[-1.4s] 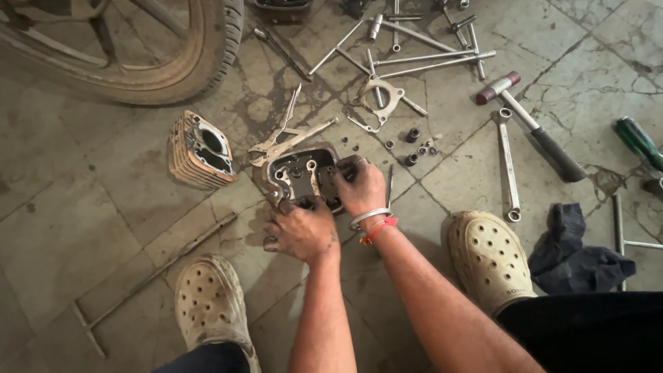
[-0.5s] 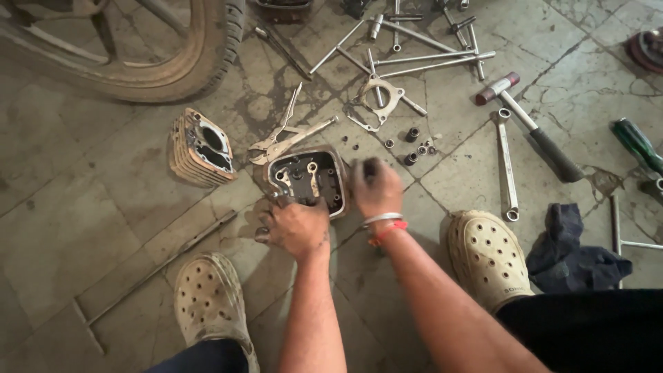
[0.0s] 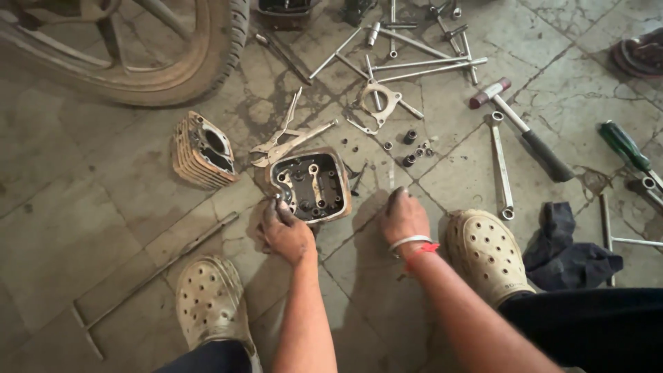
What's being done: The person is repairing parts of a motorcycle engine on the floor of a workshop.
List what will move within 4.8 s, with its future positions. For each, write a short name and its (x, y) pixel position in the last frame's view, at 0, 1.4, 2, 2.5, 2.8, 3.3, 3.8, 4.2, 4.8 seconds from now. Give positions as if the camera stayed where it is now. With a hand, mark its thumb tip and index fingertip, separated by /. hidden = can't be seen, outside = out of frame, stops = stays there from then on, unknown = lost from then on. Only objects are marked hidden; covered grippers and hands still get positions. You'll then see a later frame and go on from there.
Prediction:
engine cylinder head: (310, 186) (317, 194) (315, 193) (314, 193) (313, 195) (316, 196) (316, 196) (323, 195) (325, 195)
slim green-handled screwdriver: (393, 190) (353, 211) (349, 205) (350, 198) (350, 194) (348, 190) (381, 182) (397, 220) (397, 219)
left hand: (281, 204)/(274, 198) (298, 193)/(285, 177) (296, 193)/(283, 176) (295, 194)/(282, 176) (293, 194)/(280, 178) (293, 196)/(277, 179) (297, 199)/(268, 180) (310, 208)/(295, 196) (319, 211)/(292, 199)
right hand: (386, 203)/(396, 198) (358, 217)/(351, 211) (355, 210)/(371, 209) (362, 204)/(371, 201) (372, 204)/(373, 194) (368, 200)/(368, 188) (376, 186)/(383, 191) (399, 229)/(407, 226) (399, 226)/(406, 223)

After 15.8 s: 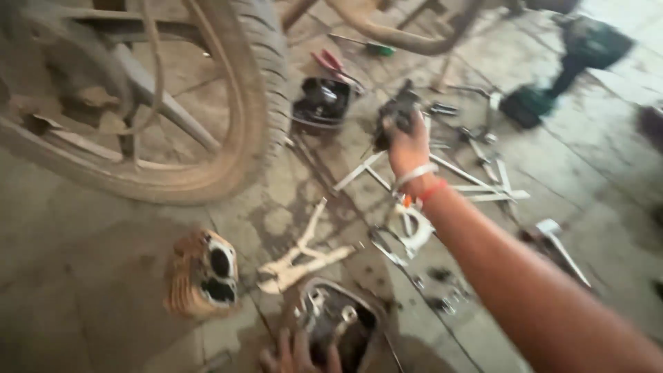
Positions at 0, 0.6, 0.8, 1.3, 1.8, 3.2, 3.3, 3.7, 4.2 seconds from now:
engine cylinder head: (337, 326) (368, 317) (369, 325) (368, 323) (362, 329) (372, 359) stops
left hand: (330, 340)/(301, 319) (358, 344)/(333, 313) (361, 351)/(332, 320) (364, 350)/(331, 322) (323, 299)/(305, 286) (346, 308)/(340, 294) stops
right hand: (384, 120)/(389, 113) (389, 349)/(399, 338) (386, 345)/(393, 336) (388, 349)/(395, 337) (387, 348)/(384, 335) (390, 362)/(397, 353) (390, 363)/(396, 353) (392, 361)/(395, 349) (389, 356)/(390, 342)

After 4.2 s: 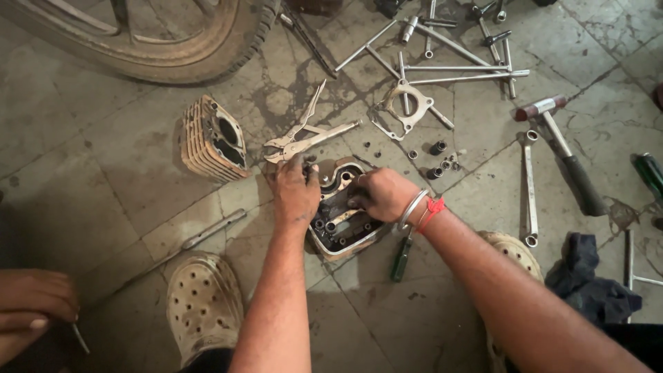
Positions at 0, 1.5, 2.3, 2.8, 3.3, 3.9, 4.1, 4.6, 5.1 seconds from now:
right hand: (358, 202)/(358, 192) (367, 198)/(365, 190) (361, 212)/(359, 203) (361, 210)/(353, 203) (359, 217)/(358, 209) (359, 202)/(359, 193) (359, 204)/(359, 197) (354, 197)/(353, 189) (351, 197)/(346, 185)

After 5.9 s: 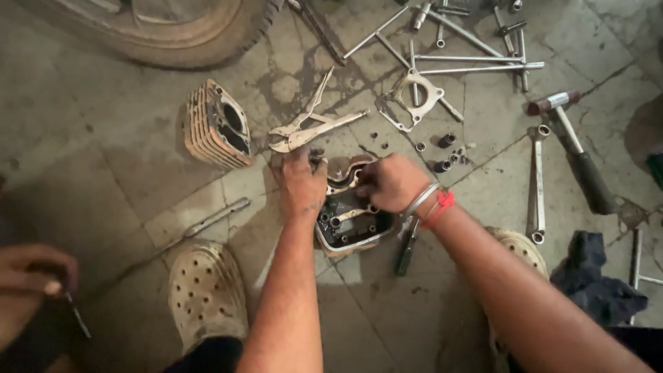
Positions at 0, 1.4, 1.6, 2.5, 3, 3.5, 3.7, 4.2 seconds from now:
right hand: (368, 193)/(364, 186) (366, 215)/(364, 203) (364, 215)/(365, 204) (366, 195)/(362, 186) (363, 194)/(357, 184) (355, 204)/(362, 193) (360, 199)/(362, 187) (353, 196)/(354, 188)

